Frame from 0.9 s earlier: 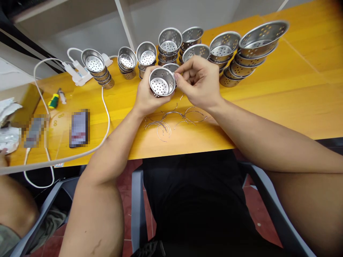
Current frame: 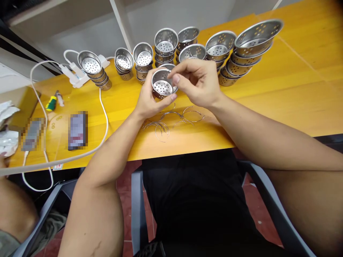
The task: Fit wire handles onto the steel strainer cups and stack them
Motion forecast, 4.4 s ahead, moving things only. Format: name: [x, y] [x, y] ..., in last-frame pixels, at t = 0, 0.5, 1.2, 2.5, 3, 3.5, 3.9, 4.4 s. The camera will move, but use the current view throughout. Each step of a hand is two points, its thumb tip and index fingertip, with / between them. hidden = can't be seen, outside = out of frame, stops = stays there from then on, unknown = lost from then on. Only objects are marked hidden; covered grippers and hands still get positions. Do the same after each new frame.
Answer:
perforated steel strainer cup with wire handle: [163, 84] [165, 80] [161, 78] [147, 62] [162, 63] [165, 67] stops
left hand: [168, 102]/[163, 68] [171, 98]/[164, 67] [167, 94]/[157, 62] [154, 83]/[136, 52] [162, 81]/[150, 51] [166, 85]/[156, 56] [166, 82]/[155, 55] [167, 85]/[160, 60]
right hand: [163, 83]/[170, 81] [161, 89]/[173, 81] [163, 83]/[173, 75] [163, 79]/[172, 66] [162, 86]/[162, 73] [163, 86]/[163, 73] [164, 87]/[162, 72] [166, 75]/[165, 78]

